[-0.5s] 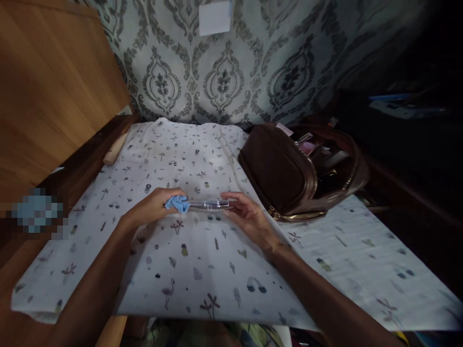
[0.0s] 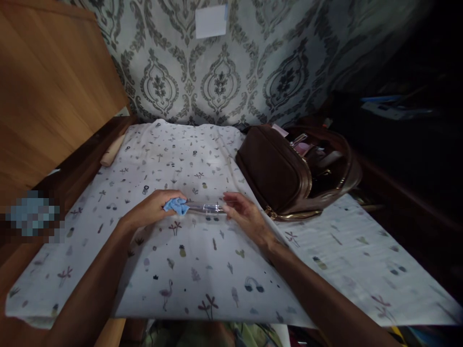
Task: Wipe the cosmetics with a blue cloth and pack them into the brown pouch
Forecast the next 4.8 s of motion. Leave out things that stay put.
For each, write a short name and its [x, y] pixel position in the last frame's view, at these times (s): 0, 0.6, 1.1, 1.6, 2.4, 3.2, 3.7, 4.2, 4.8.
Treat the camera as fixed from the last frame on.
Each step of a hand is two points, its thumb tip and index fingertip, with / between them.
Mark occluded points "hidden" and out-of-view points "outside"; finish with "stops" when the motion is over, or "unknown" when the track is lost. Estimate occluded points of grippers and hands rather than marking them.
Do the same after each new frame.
blue cloth: [176, 206] [175, 206] [175, 207] [175, 206] [175, 206] [173, 205] [168, 186] [213, 218] [173, 217]
metallic rose-silver tube: [198, 208] [198, 208] [199, 208] [198, 209] [198, 208] [197, 209] [196, 209] [218, 212] [195, 215]
left hand: [183, 209]/[186, 207] [183, 210]/[186, 207] [182, 210]/[186, 206] [182, 210]/[186, 207] [181, 211]/[185, 207] [181, 210]/[184, 207] [182, 197]/[182, 183] [207, 216]/[209, 207] [176, 219]/[180, 210]
right hand: [221, 207]/[221, 196] [221, 210]/[219, 194] [219, 218]/[217, 195] [223, 205]/[217, 201] [218, 213]/[218, 198] [216, 214]/[215, 204] [214, 216]/[215, 207] [212, 220]/[212, 208] [211, 222]/[212, 209]

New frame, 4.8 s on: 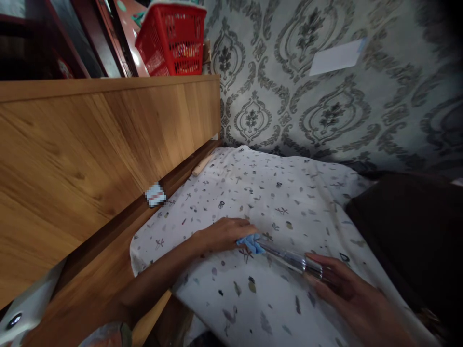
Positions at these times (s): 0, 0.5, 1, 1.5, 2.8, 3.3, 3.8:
blue cloth: [250, 243] [248, 250] [251, 237] [269, 253] [309, 254] [304, 258] [293, 239]
metallic rose-silver tube: [279, 254] [275, 255] [279, 256] [294, 265] [332, 226] [369, 267] [376, 266]
left hand: [254, 247]/[259, 239] [247, 248]/[259, 241] [263, 250]/[267, 230] [278, 264]/[281, 247] [331, 259]/[316, 238] [327, 286]/[322, 240] [310, 247]/[301, 239]
right hand: [305, 275]/[303, 258] [310, 264]/[300, 258] [314, 277]/[304, 256] [319, 282]/[308, 262] [330, 277]/[324, 257] [327, 267]/[318, 256] [344, 259]/[323, 254]

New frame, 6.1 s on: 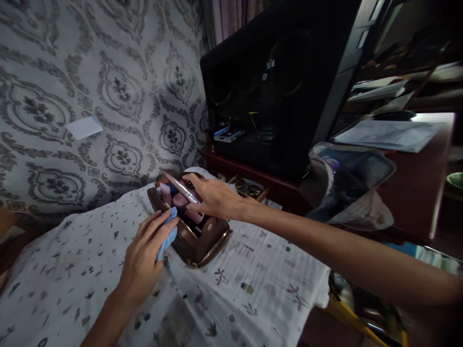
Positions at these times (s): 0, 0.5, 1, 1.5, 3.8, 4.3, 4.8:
blue cloth: [168, 236] [168, 235] [168, 236] [169, 235] hidden hidden [61, 288]
metallic rose-silver tube: [182, 187] [185, 205] [186, 207] [186, 207] [187, 219] stops
beige cosmetic tube: outside outside outside outside outside [46, 284] [91, 267]
right hand: [188, 206]/[184, 182] [195, 221]/[187, 198] [198, 213]/[194, 209] [201, 214]/[192, 208] [131, 324]/[124, 325] [126, 325]/[122, 334] [133, 328]/[123, 334]

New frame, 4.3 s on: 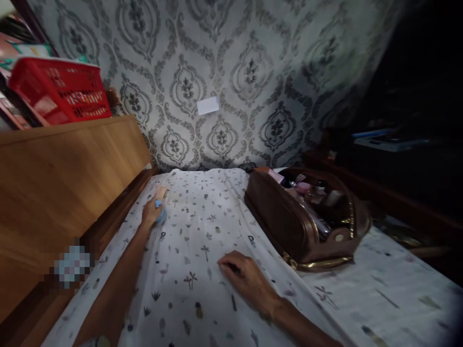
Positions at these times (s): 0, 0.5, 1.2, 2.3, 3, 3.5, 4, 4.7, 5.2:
blue cloth: hidden [175, 211] [180, 236] [206, 288] [250, 316] [236, 284] [221, 274] [222, 279] [231, 285]
beige cosmetic tube: [167, 203] [188, 209] [200, 225] [244, 318] [212, 293] [204, 277] [230, 276] [243, 280] [266, 278]
right hand: [223, 265]/[217, 268] [224, 271]/[216, 269] [224, 269]/[216, 266] [228, 252]/[224, 259] [256, 319]/[253, 312] [242, 289]/[236, 273] [239, 286]/[235, 269] [249, 284]/[240, 260] [246, 296]/[226, 277]

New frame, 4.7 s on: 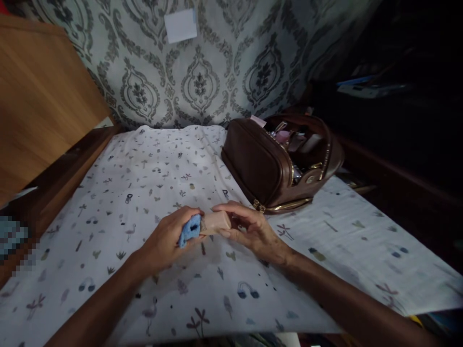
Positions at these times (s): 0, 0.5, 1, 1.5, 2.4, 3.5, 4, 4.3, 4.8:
blue cloth: [190, 229] [198, 233] [178, 233] [180, 239] [185, 232] [181, 232] [176, 232] [175, 222] [165, 214]
beige cosmetic tube: [207, 224] [223, 214] [225, 249] [219, 253] [220, 245] [222, 258] [223, 257] [213, 238] [197, 224]
left hand: [204, 233]/[205, 219] [211, 224]/[207, 215] [192, 221]/[199, 199] [195, 222]/[190, 224] [198, 225]/[194, 211] [189, 214]/[195, 213] [181, 205]/[188, 214] [172, 209]/[181, 197] [170, 212]/[167, 200]
right hand: [218, 229]/[210, 209] [214, 240]/[194, 227] [217, 253]/[202, 249] [213, 270]/[201, 247] [214, 262]/[206, 249] [211, 268]/[200, 237] [210, 249]/[200, 244] [204, 243]/[196, 234] [188, 235]/[188, 211]

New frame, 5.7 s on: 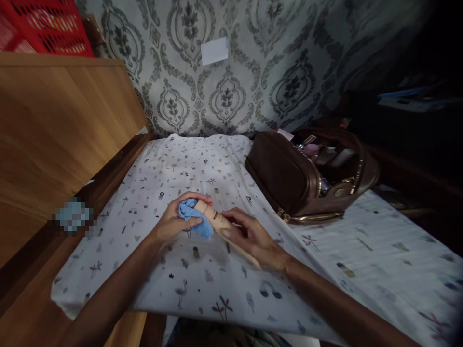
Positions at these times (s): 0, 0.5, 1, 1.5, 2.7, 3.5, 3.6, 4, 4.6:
blue cloth: [195, 218] [197, 220] [197, 218] [196, 224] [178, 214] [190, 222] [189, 222] [190, 223] [203, 213]
beige cosmetic tube: [225, 229] [232, 244] [229, 235] [232, 240] [228, 240] [231, 244] [232, 246] [231, 251] [225, 236]
left hand: [204, 220]/[205, 200] [205, 218]/[205, 202] [206, 219]/[205, 201] [204, 225]/[200, 208] [189, 203]/[192, 204] [205, 215]/[200, 212] [203, 216]/[201, 209] [201, 221]/[202, 211] [203, 203]/[209, 196]
right hand: [220, 229]/[215, 219] [226, 234]/[213, 219] [225, 235]/[217, 222] [229, 236]/[218, 228] [226, 232]/[214, 225] [228, 233]/[214, 233] [230, 233]/[216, 236] [229, 236]/[213, 237] [222, 232]/[217, 222]

